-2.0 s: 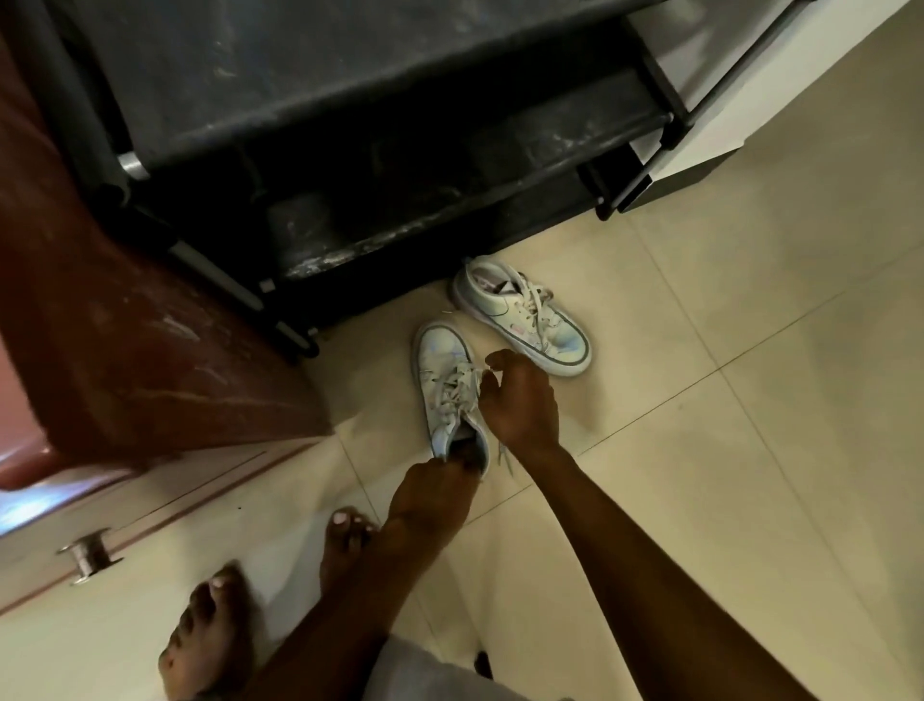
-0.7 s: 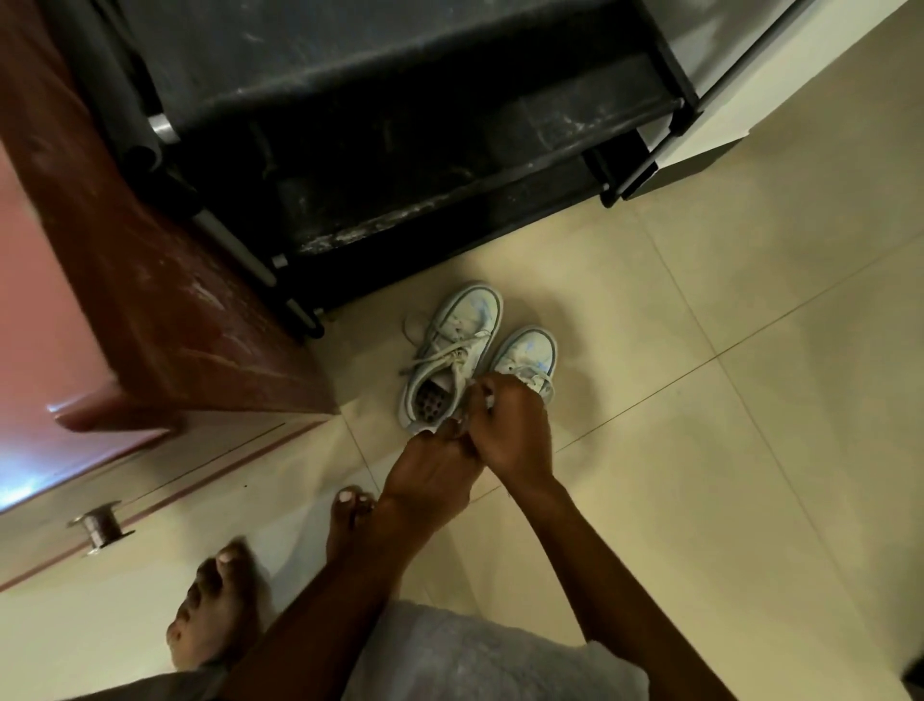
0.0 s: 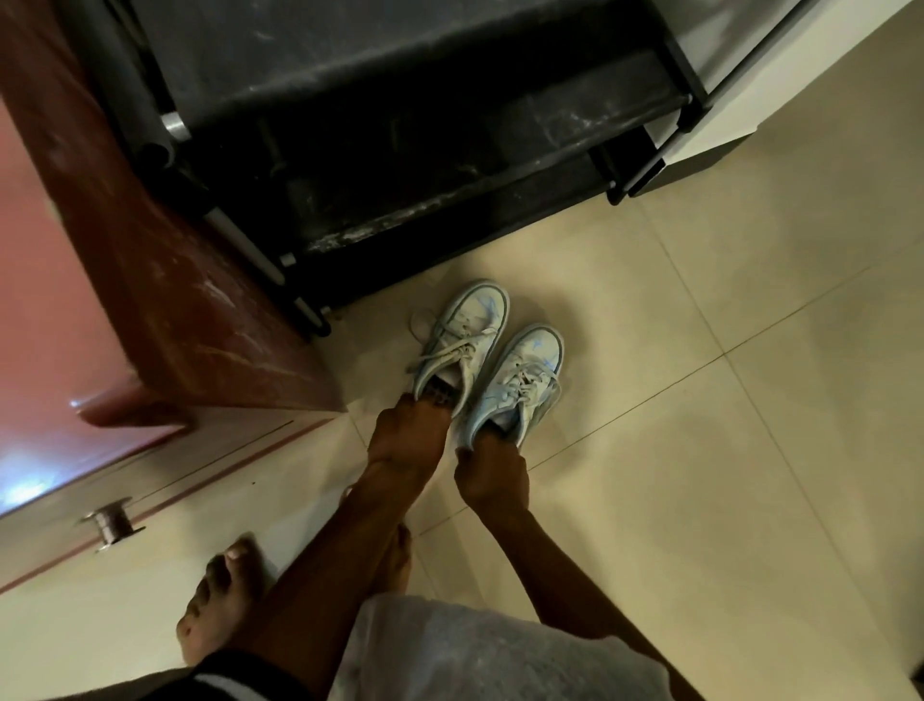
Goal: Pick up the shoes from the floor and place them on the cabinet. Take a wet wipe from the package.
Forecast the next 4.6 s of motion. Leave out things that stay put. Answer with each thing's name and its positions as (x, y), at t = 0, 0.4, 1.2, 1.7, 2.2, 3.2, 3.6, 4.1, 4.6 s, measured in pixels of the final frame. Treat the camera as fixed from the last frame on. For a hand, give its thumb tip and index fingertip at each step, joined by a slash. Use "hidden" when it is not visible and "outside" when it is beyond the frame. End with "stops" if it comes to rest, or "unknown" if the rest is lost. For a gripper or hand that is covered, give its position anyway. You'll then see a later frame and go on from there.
white sneaker with pastel patches: (517, 387) (556, 374) hidden hidden hidden hidden hidden hidden hidden
white sneaker with pastel patches: (462, 347) (487, 331) hidden hidden hidden hidden hidden hidden hidden
left hand: (434, 407)/(439, 392) (479, 398)/(487, 371) unknown
right hand: (462, 447)/(479, 430) (494, 440)/(503, 431) unknown

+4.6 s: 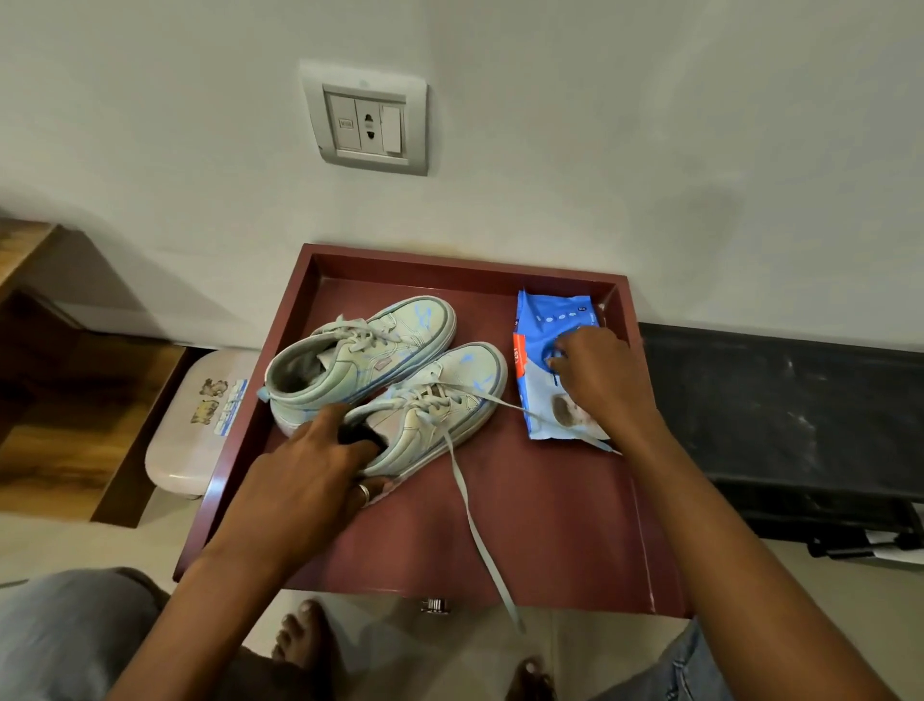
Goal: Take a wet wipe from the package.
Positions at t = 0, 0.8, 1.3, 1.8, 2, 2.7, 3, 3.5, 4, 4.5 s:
light blue wet wipe: hidden (567, 338) (585, 330) (574, 348) (552, 356) (574, 330) (576, 328) (571, 341) (568, 351) (569, 351)
left hand: (375, 494)/(371, 466) (372, 495)/(372, 454) stops
right hand: (567, 356)/(565, 369) (596, 326)/(585, 316) (623, 303)/(610, 293) (591, 347)/(579, 314) (545, 369)/(548, 330) (601, 312)/(592, 314) (605, 315)/(596, 307) (586, 347)/(577, 320) (594, 330)/(590, 342) (610, 340)/(600, 329)

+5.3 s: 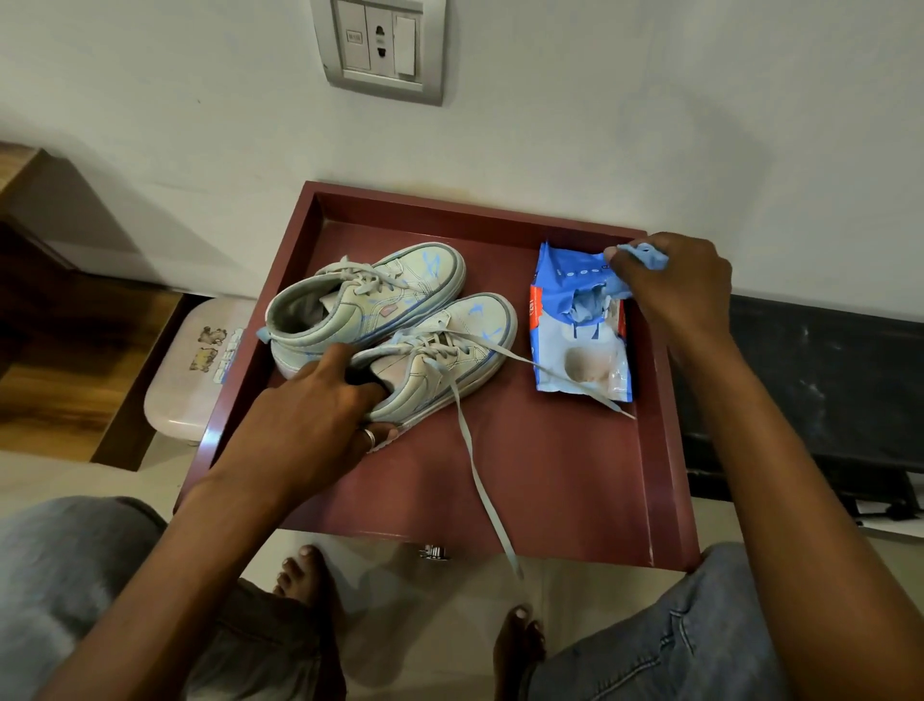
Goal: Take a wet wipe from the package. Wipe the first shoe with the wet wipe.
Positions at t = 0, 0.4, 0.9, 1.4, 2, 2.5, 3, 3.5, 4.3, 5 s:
white sneaker with pastel patches: (437, 361) (434, 369) (406, 386) (406, 386) (406, 386) (406, 386) (406, 394) (411, 388) (403, 470) (408, 469)
light blue wet wipe: (635, 263) (628, 298) (518, 432) (452, 433) (466, 461) (483, 460) (505, 418) (464, 484) (502, 386) (554, 503)
left hand: (378, 428)/(377, 393) (388, 430)/(383, 386) (497, 434)/(498, 451) (419, 403)/(435, 402) (388, 463)/(425, 482) (449, 446)/(449, 421) (357, 416)/(357, 381) (352, 425)/(363, 406) (319, 476)/(355, 452) (318, 470)/(349, 454)
right hand: (615, 246)/(625, 275) (645, 252)/(597, 271) (501, 433)/(507, 390) (478, 409)/(462, 403) (494, 453)/(487, 450) (520, 404)/(480, 419) (492, 408)/(481, 394) (451, 473)/(445, 483) (491, 377)/(478, 365) (536, 489)/(551, 500)

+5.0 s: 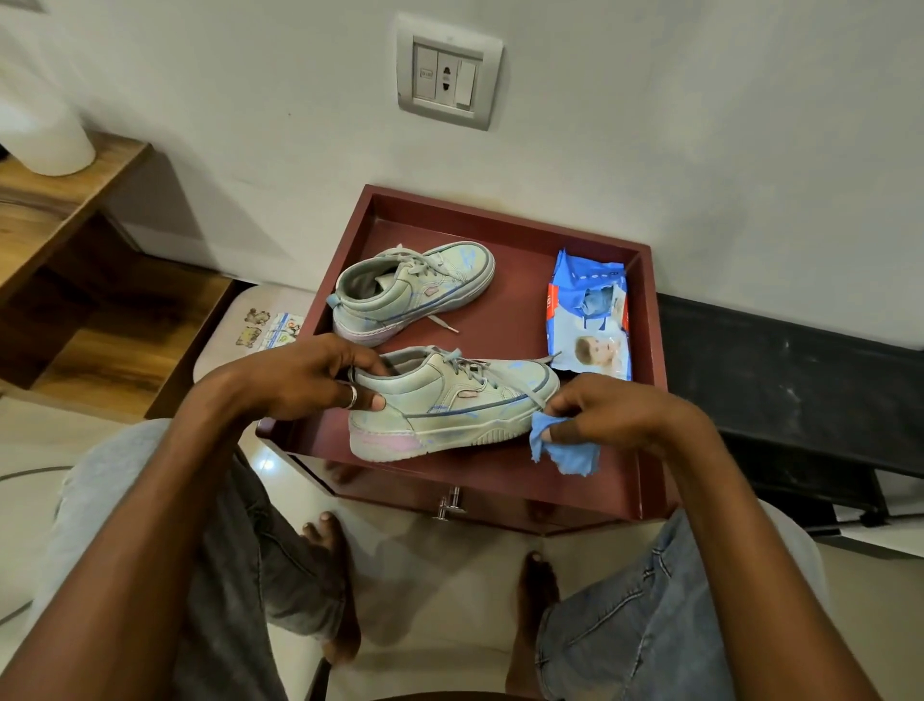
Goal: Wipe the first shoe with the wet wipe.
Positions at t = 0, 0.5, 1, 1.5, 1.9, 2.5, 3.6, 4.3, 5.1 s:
white sneaker with pastel patches: (450, 403) (446, 390) (444, 412) (433, 415) (441, 404) (450, 366) (449, 370) (433, 369) (443, 367)
light blue wet wipe: (563, 445) (517, 308) (490, 337) (470, 363) (500, 343) (395, 362) (413, 357) (411, 361) (381, 374)
left hand: (379, 400)/(404, 390) (391, 383)/(402, 371) (372, 379)/(398, 372) (350, 411)/(406, 399) (395, 408)/(405, 399) (388, 306)/(422, 325) (416, 308)/(420, 353) (397, 312)/(418, 342) (397, 314)/(409, 354)
right hand: (549, 433)/(560, 444) (515, 294)/(501, 293) (501, 322)/(486, 313) (483, 346)/(466, 337) (508, 326)/(495, 318) (395, 414)/(380, 364) (410, 379)/(439, 335) (421, 379)/(430, 342) (373, 419)/(390, 366)

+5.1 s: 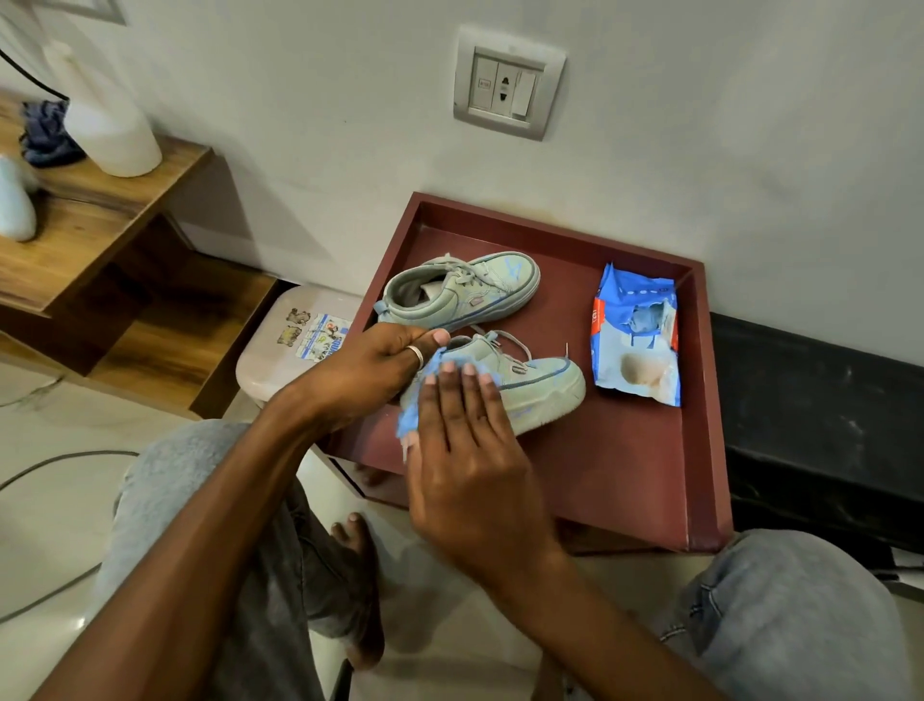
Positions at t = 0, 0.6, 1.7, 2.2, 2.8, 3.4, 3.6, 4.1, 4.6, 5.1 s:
white sneaker with pastel patches: (498, 383) (477, 402) (498, 377) (467, 389) (497, 375) (466, 418) (463, 408) (470, 402) (476, 401) (468, 409)
light blue wet wipe: (430, 384) (528, 342) (450, 362) (505, 360) (437, 386) (502, 389) (499, 388) (532, 388) (570, 376) (516, 424)
left hand: (449, 325)/(456, 365) (450, 329)/(463, 364) (448, 314)/(443, 356) (444, 323)/(454, 361) (447, 325)/(458, 351) (480, 401)/(464, 399) (476, 374)/(468, 383) (458, 368)/(450, 376) (456, 366)/(443, 379) (440, 396)/(425, 400)
right hand: (422, 431)/(439, 377) (550, 313)/(532, 319) (427, 403)/(459, 358) (484, 358)/(498, 352) (399, 421)/(463, 368) (507, 374)/(497, 372) (496, 396)/(498, 375) (525, 407)/(529, 398) (564, 362)/(568, 359) (516, 480)/(504, 437)

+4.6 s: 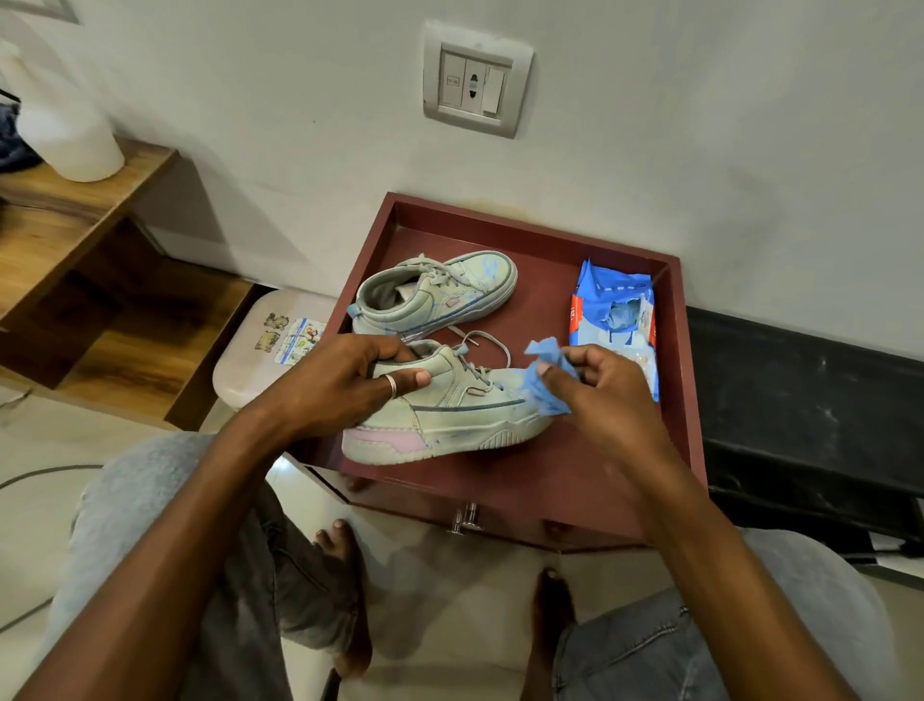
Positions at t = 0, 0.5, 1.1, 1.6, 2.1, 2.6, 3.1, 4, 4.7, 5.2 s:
white sneaker with pastel patches: (450, 405) (443, 413) (443, 422) (451, 419) (452, 419) (454, 419) (451, 416) stops
light blue wet wipe: (546, 376) (494, 425) (510, 424) (525, 429) (522, 426) (529, 424) (525, 418) (512, 418) (523, 401) (515, 408)
left hand: (428, 370)/(417, 383) (414, 401)/(400, 405) (400, 412)/(410, 403) (416, 439)/(397, 428) (416, 437)/(400, 427) (420, 437)/(396, 434) (416, 432)/(404, 425) (412, 426)/(407, 410) (423, 418)/(410, 418) (425, 414)/(415, 417)
right hand: (539, 362)/(543, 359) (494, 483)/(483, 439) (531, 476)/(522, 428) (534, 486)/(531, 435) (516, 464)/(512, 408) (527, 435)/(525, 400) (504, 448)/(517, 394) (500, 455)/(494, 411) (509, 429)/(516, 385) (491, 445)/(501, 395)

